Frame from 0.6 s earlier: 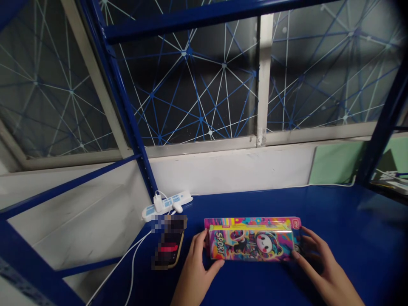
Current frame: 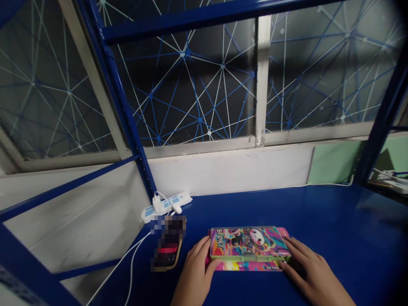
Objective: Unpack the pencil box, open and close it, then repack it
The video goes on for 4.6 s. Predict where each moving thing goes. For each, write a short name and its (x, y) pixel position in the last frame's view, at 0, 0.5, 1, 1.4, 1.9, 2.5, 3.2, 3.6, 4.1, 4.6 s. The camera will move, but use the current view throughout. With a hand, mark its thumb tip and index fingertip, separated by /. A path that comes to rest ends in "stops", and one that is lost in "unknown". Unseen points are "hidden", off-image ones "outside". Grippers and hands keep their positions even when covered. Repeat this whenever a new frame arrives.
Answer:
colorful cartoon pencil box: (249, 243) (249, 241) (250, 238) (247, 251) hidden hidden (242, 243) (235, 235) (228, 224) (228, 224)
printed cardboard backing card: (249, 264) (250, 220) (252, 221) (252, 239) (252, 241) (255, 240) (307, 239) (291, 232) (274, 214) (276, 216)
clear plastic blister tray: (250, 247) (250, 239) (251, 237) (249, 253) hidden hidden (245, 243) (239, 236) (232, 225) (231, 225)
left hand: (212, 258)/(213, 238) (208, 253)/(210, 234) (209, 254)/(203, 232) (202, 244)/(198, 230) (202, 246)/(204, 243) (205, 248)/(206, 240) (205, 249)/(209, 249) (235, 257)/(236, 240) (241, 236)/(236, 216) (238, 233)/(238, 218)
right hand: (283, 261)/(279, 240) (288, 260)/(284, 239) (293, 264)/(296, 234) (296, 260)/(305, 232) (300, 256)/(291, 241) (229, 280)/(219, 253) (274, 267)/(265, 248) (272, 255)/(253, 241) (258, 231)/(242, 222) (274, 230)/(258, 222)

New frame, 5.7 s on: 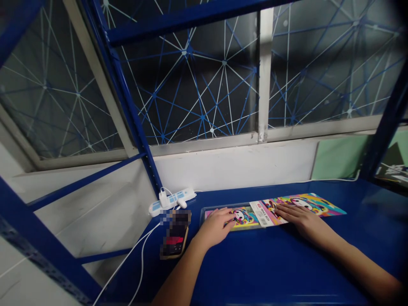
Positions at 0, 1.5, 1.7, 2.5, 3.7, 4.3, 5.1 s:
printed cardboard backing card: (297, 209) (307, 203) (313, 203) (254, 253) (257, 258) (257, 258) (252, 258)
left hand: (234, 222)/(237, 216) (228, 224)/(229, 215) unknown
right hand: (292, 218)/(274, 212) (300, 213)/(284, 205) (307, 212)/(289, 203) (239, 289)/(228, 256) (237, 281)/(228, 261) (236, 280)/(226, 262) (246, 217)/(242, 216)

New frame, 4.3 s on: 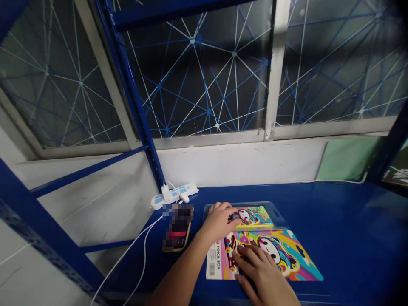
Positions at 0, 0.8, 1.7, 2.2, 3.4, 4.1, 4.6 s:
colorful cartoon pencil box: (241, 218) (238, 216) (237, 214) (237, 208) (252, 255) (248, 252) (255, 255)
left hand: (240, 221)/(240, 211) (241, 222)/(239, 211) (231, 218)/(228, 203) (230, 217)/(228, 205) (224, 275)/(222, 241) (219, 266)/(209, 227) (221, 269)/(202, 227)
right hand: (239, 276)/(230, 257) (251, 214)/(247, 212) (250, 225)/(250, 205) (251, 213)/(249, 202) (282, 274)/(273, 249) (282, 267)/(273, 245) (292, 241)/(284, 230)

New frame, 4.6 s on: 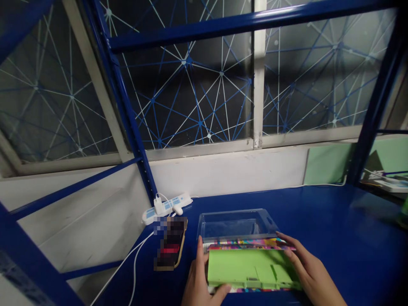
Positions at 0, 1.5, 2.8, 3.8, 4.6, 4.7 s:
colorful cartoon pencil box: (251, 266) (257, 267) (253, 244) (252, 245) (247, 243) (246, 247)
printed cardboard backing card: (250, 288) (250, 288) (243, 241) (244, 235) stops
clear plastic blister tray: (238, 224) (228, 218) (231, 214) stops
left hand: (217, 285)/(196, 240) (225, 291)/(221, 255) (222, 264)/(221, 236) (217, 255)/(216, 233) (218, 259)/(214, 233) (214, 252)/(212, 236)
right hand: (285, 248)/(277, 236) (258, 221)/(267, 231) (261, 212)/(261, 213) (286, 242)/(277, 229) (284, 246)/(278, 240) (284, 243)/(277, 238)

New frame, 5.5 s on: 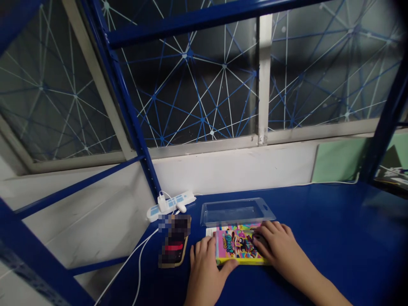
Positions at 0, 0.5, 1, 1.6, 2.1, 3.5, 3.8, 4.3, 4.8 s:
colorful cartoon pencil box: (250, 243) (249, 244) (250, 245) (249, 247) (252, 251) (253, 251) (253, 249) (252, 244) (253, 243)
left hand: (229, 259)/(219, 236) (225, 268)/(210, 225) (227, 268)/(212, 224) (213, 285)/(215, 236) (216, 292)/(221, 240) (222, 274)/(216, 233) (220, 271)/(213, 235) (212, 253)/(206, 230) (218, 254)/(217, 239)
right hand: (255, 240)/(256, 236) (237, 242)/(240, 237) (238, 236)/(242, 236) (277, 263)/(274, 259) (292, 260)/(289, 252) (306, 270)/(291, 246) (305, 261)/(294, 246) (295, 252)/(289, 242) (289, 255)/(286, 249)

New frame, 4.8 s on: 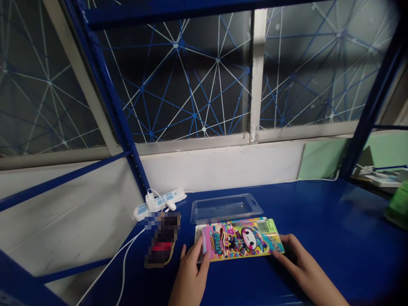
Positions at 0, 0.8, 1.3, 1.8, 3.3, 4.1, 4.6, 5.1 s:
colorful cartoon pencil box: (241, 240) (237, 228) (223, 205) (222, 208) (221, 216) (220, 227) stops
printed cardboard backing card: (236, 236) (236, 236) (236, 236) (236, 236) (273, 268) (304, 225) (303, 222) (275, 225)
clear plastic blister tray: (226, 207) (226, 207) (226, 207) (226, 207) (229, 214) (227, 222) (227, 224) (224, 225)
left hand: (206, 252)/(206, 237) (207, 241)/(195, 224) (207, 212)/(198, 203) (207, 215)/(202, 206) (240, 216)/(238, 204) (249, 231)/(249, 220) (247, 233)/(250, 222) (246, 229)/(243, 215)
right hand: (275, 250)/(272, 244) (278, 232)/(274, 217) (242, 207)/(243, 196) (242, 211)/(242, 201) (258, 235)/(269, 235) (290, 208)/(291, 205) (289, 203)/(292, 203) (268, 209)/(270, 206)

